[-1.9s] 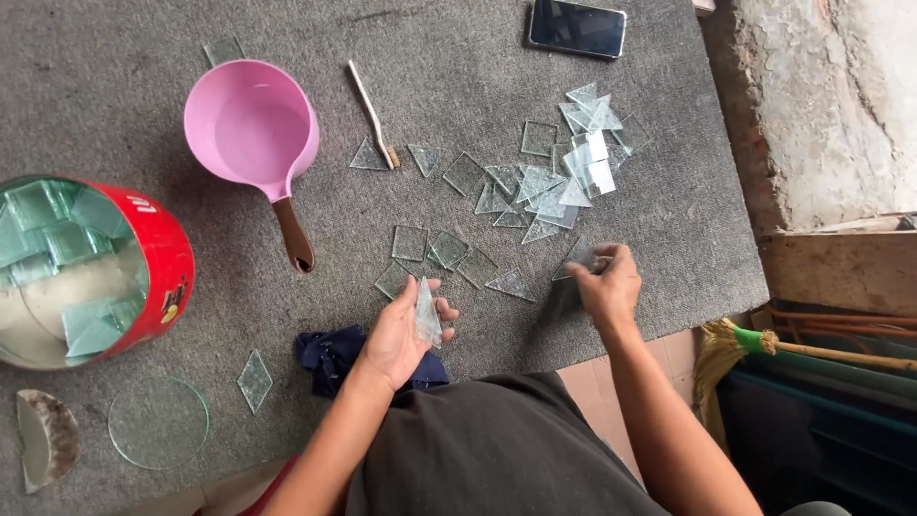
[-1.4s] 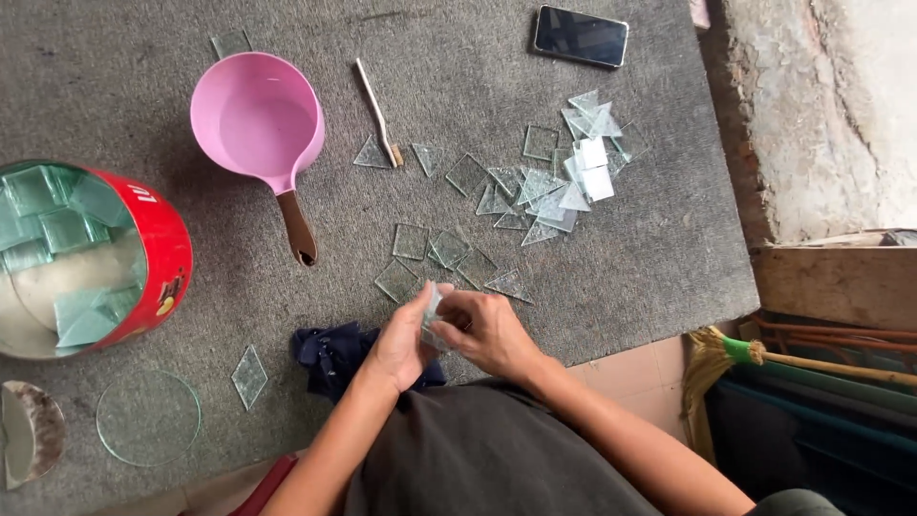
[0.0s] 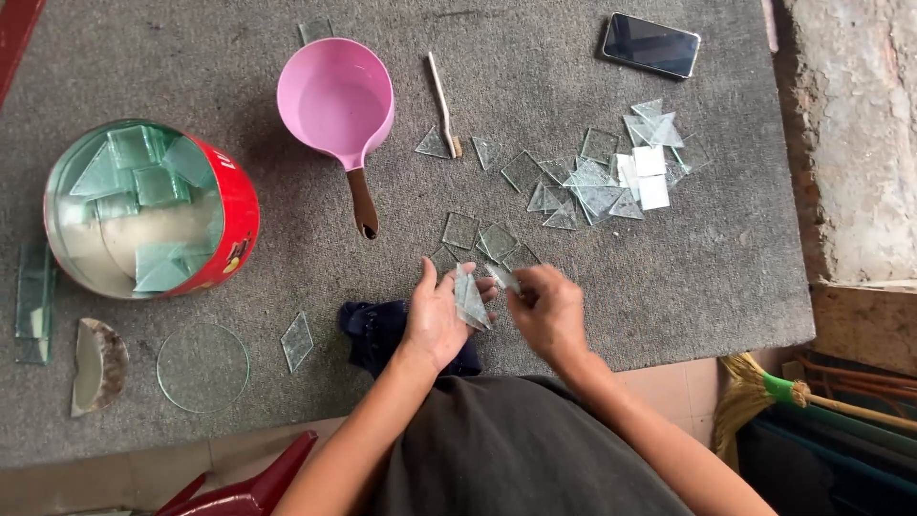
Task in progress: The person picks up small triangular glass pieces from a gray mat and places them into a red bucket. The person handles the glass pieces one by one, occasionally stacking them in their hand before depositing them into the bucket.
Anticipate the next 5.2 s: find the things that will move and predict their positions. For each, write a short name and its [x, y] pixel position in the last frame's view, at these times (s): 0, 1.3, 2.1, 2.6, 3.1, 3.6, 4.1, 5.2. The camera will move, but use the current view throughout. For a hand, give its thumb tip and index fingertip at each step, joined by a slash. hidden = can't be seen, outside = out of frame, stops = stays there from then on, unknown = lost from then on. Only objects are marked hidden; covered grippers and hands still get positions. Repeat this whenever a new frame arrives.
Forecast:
stack of glass triangles: [470, 298] [317, 334] [151, 267] [179, 267] [160, 270] stops
small clear glass piece: hidden hidden hidden hidden hidden hidden [636, 228] [544, 259]
left hand: [422, 257]/[473, 263] [288, 320]/[289, 319] [71, 371]/[71, 358] [123, 253]/[140, 245] [131, 252]/[152, 244] [137, 272]/[147, 232] [330, 378]/[334, 351] [510, 278]/[512, 267]
right hand: [515, 292]/[514, 280] [315, 353]/[302, 328] [135, 257]/[123, 259] [180, 238]/[162, 234] [155, 259]/[117, 242] [439, 331]/[426, 316] [635, 238]/[634, 222] [561, 264]/[560, 277]

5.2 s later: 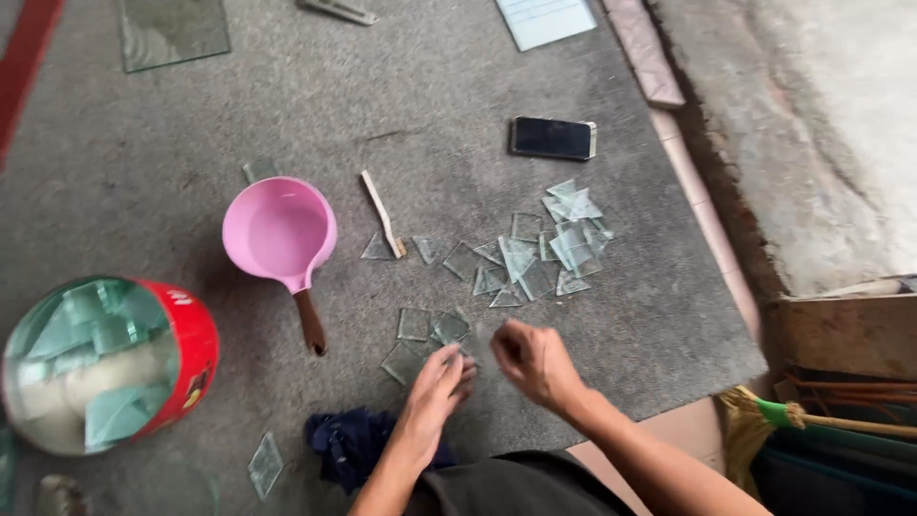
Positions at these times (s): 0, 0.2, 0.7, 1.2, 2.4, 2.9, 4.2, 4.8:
long clear glass triangle: hidden hidden [511, 358] [521, 361] [391, 432] [346, 454] [186, 477] [151, 460]
small clear glass piece: [484, 338] [464, 355] [415, 394] [356, 413] [172, 408] [190, 340] [131, 412] [131, 412]
left hand: [456, 362]/[461, 348] [452, 352]/[474, 365] [399, 378]/[417, 371] [380, 410]/[375, 412] [151, 432]/[138, 416] [173, 358]/[175, 343] [126, 470]/[211, 425] [157, 463]/[170, 447]
right hand: [501, 340]/[502, 353] [463, 370]/[462, 377] [511, 375]/[519, 347] [519, 369]/[533, 360] [398, 423]/[405, 421] [354, 454]/[362, 451] [205, 470]/[207, 462] [171, 475]/[167, 462]

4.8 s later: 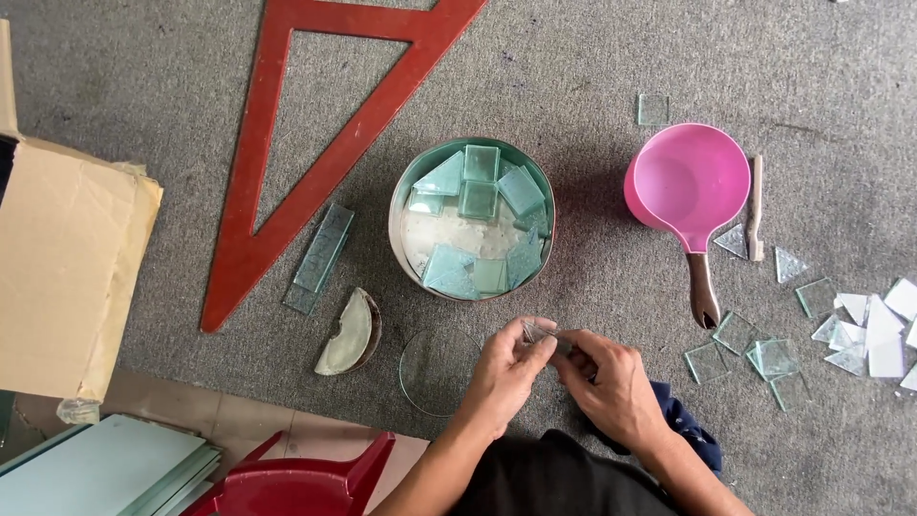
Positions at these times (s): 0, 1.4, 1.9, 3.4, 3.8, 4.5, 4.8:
long clear glass triangle: [545, 337] [456, 263] [455, 265] hidden hidden hidden hidden
large clear glass triangle: hidden hidden hidden [886, 319] outside [754, 400] [526, 317]
left hand: [552, 343]/[554, 332] [415, 263]/[450, 244] [421, 262]/[452, 250] [713, 458]/[715, 410] [790, 448]/[782, 408] [765, 392]/[757, 392] [535, 316]/[526, 302]
right hand: [558, 360]/[551, 345] [475, 280]/[486, 277] [473, 274]/[475, 275] [892, 316]/[907, 313] outside [807, 421]/[801, 434] [759, 418]/[751, 419]

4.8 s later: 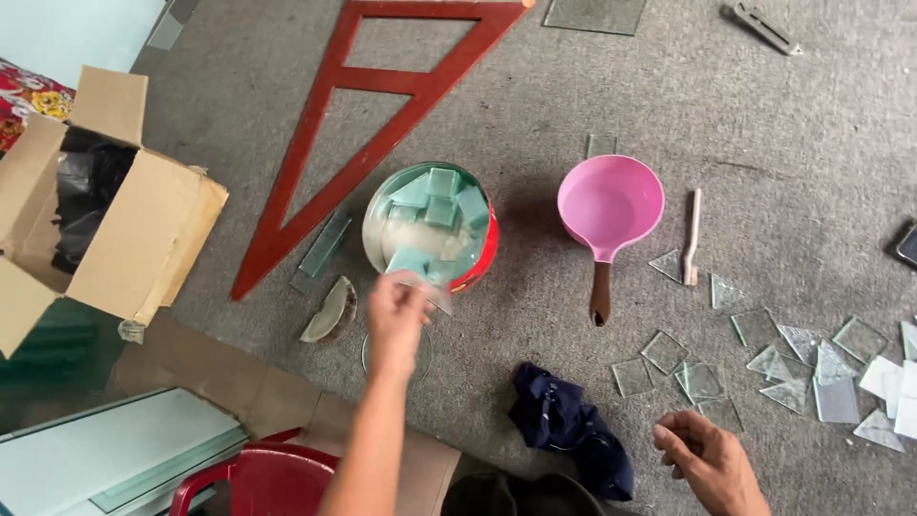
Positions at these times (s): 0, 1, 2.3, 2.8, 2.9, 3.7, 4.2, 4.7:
large clear glass triangle: [427, 294] [405, 270] hidden hidden hidden hidden hidden hidden
small glass triangle: [666, 265] [666, 265] [666, 265] [666, 265] [666, 265] [670, 301] [673, 325] [685, 348]
small glass triangle: [722, 291] [722, 291] [722, 291] [722, 291] [722, 291] [711, 296] [737, 327] [694, 358]
small glass triangle: [768, 363] [768, 363] [768, 363] [767, 361] [765, 356] [747, 339] [735, 328] [692, 358]
left hand: [428, 291]/[424, 279] [398, 259]/[391, 274] [595, 418]/[598, 397] [703, 390]/[703, 358] [701, 391]/[704, 358] [671, 273]/[672, 249] [664, 308]/[668, 312] [689, 362]/[676, 348]
right hand: [657, 432]/[654, 435] [496, 368]/[502, 367] [764, 378]/[797, 387] [768, 368]/[772, 356] [754, 367]/[766, 357] [707, 308]/[724, 289] [739, 332]/[742, 330] [687, 373]/[695, 357]

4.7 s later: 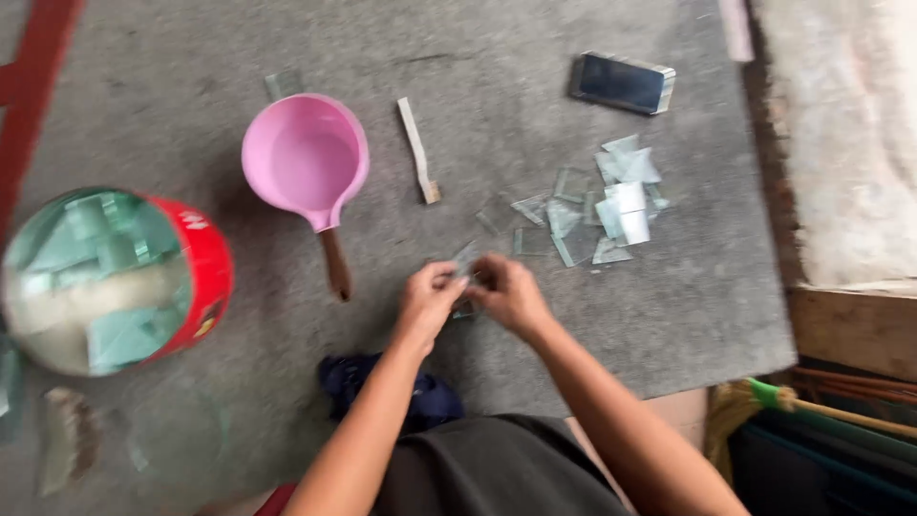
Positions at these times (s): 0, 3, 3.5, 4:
bunch of small glass triangles: [628, 161] [595, 162] [604, 170] [612, 179]
right hand: [464, 292]/[468, 271] [608, 195]/[591, 136] [606, 194]/[584, 146] [611, 192]/[618, 171]

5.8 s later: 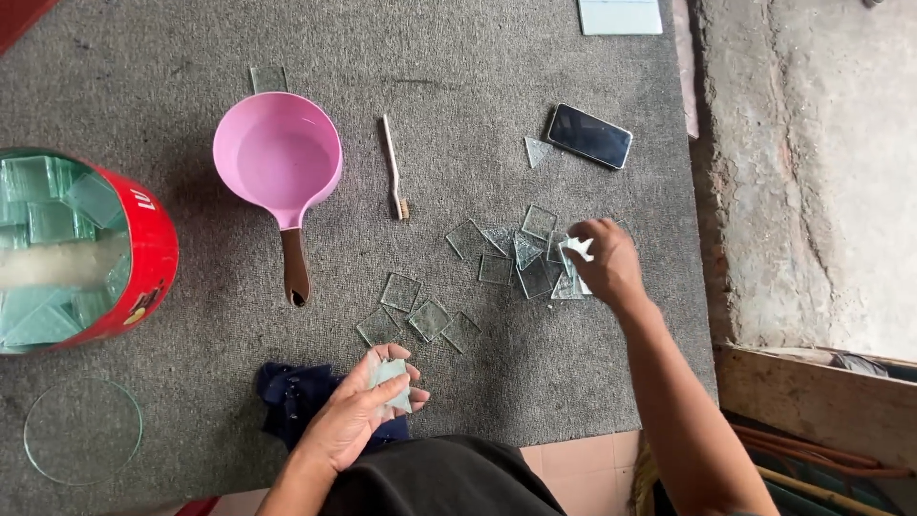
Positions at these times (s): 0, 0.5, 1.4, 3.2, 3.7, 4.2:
dark blue cloth: [304, 398] [304, 398] [304, 398] hidden [284, 409] [376, 245]
bunch of small glass triangles: [390, 383] [378, 382] [360, 392] hidden [177, 415] [182, 439]
left hand: [407, 378]/[406, 358] [393, 372]/[394, 356] [351, 363]/[378, 358] unknown
right hand: [565, 251]/[568, 236] [520, 258]/[529, 241] [533, 180]/[528, 138] [232, 362]/[219, 330] [319, 437]/[322, 395] [371, 319]/[399, 297]

